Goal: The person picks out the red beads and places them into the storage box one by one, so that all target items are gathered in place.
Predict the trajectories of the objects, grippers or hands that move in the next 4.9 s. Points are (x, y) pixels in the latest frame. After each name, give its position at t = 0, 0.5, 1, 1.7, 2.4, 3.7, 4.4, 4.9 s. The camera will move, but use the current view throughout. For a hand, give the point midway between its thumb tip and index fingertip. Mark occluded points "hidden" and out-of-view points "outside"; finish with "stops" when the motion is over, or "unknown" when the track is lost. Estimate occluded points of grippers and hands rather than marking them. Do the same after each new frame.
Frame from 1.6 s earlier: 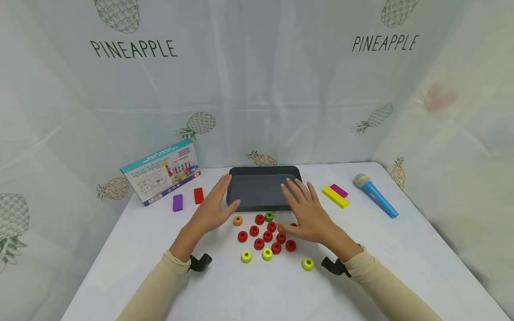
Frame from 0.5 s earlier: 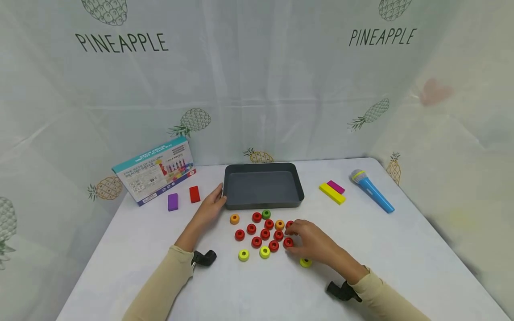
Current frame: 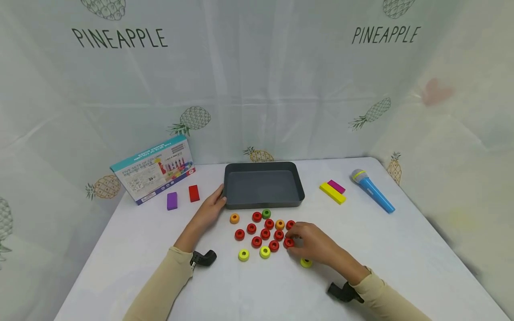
red bead: (289, 242) (290, 239) (291, 224) (288, 206) (285, 192) (282, 194) stops
right hand: (288, 249) (290, 245) (291, 229) (288, 211) (286, 194) (283, 195) (287, 199) (292, 207)

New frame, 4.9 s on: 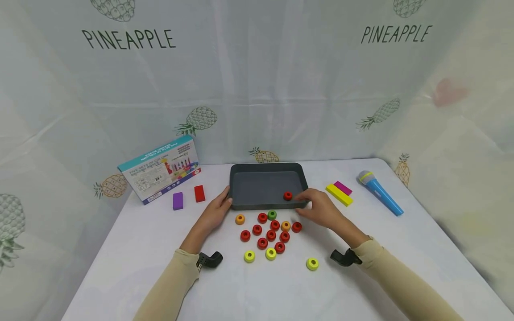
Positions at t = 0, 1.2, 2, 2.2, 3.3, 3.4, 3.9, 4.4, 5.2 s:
red bead: (296, 226) (296, 226) (296, 221) (296, 215) (289, 192) (289, 189) stops
right hand: (298, 208) (298, 231) (297, 224) (298, 219) (289, 195) (290, 193) (289, 187) stops

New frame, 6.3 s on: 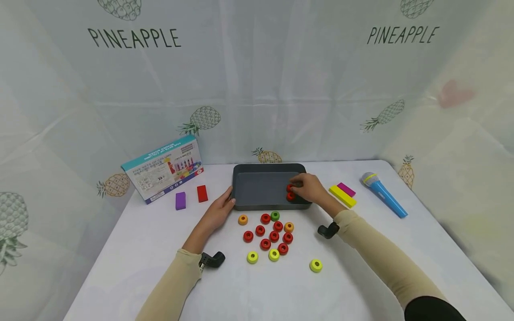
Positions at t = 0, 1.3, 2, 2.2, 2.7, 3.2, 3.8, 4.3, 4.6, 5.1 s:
red bead: (288, 237) (288, 237) (288, 237) (288, 237) (287, 237) (289, 235) (290, 227) (291, 216) (290, 211) (288, 205)
right hand: (293, 186) (295, 228) (291, 240) (289, 242) (289, 242) (291, 239) (292, 232) (294, 221) (293, 215) (291, 209)

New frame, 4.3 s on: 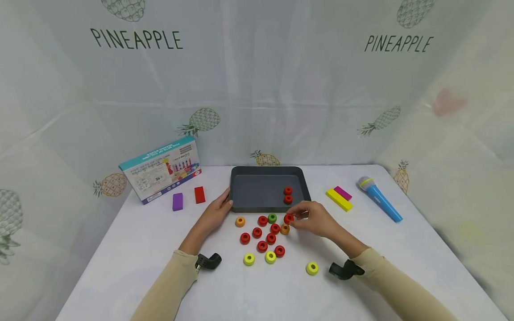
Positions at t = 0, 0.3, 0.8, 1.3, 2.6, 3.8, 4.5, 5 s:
red bead: (288, 218) (287, 213) (285, 208) (286, 197) (285, 183) stops
right hand: (291, 223) (290, 217) (288, 211) (289, 199) (287, 184) (288, 182) stops

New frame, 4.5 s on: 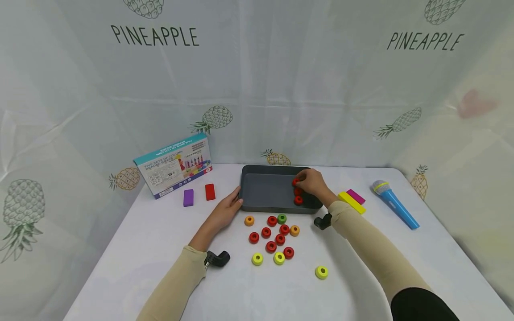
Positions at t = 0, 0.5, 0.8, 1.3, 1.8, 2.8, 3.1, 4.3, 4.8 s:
right hand: (299, 182) (301, 180) (300, 183) (298, 191) (297, 204) (293, 230) (293, 242) (291, 258) (292, 256)

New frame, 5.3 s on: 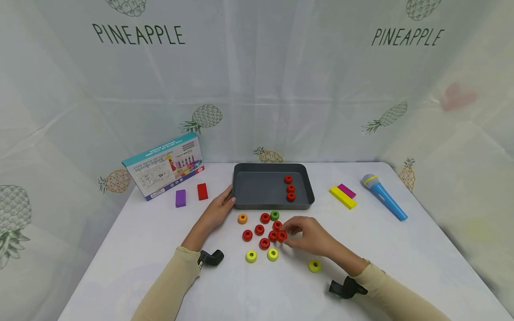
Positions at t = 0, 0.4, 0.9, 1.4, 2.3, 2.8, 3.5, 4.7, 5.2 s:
red bead: (282, 236) (281, 231) (279, 219) (279, 209) (278, 194) stops
right hand: (284, 241) (282, 236) (281, 225) (281, 214) (281, 197) (281, 195) (281, 196) (281, 194) (281, 207)

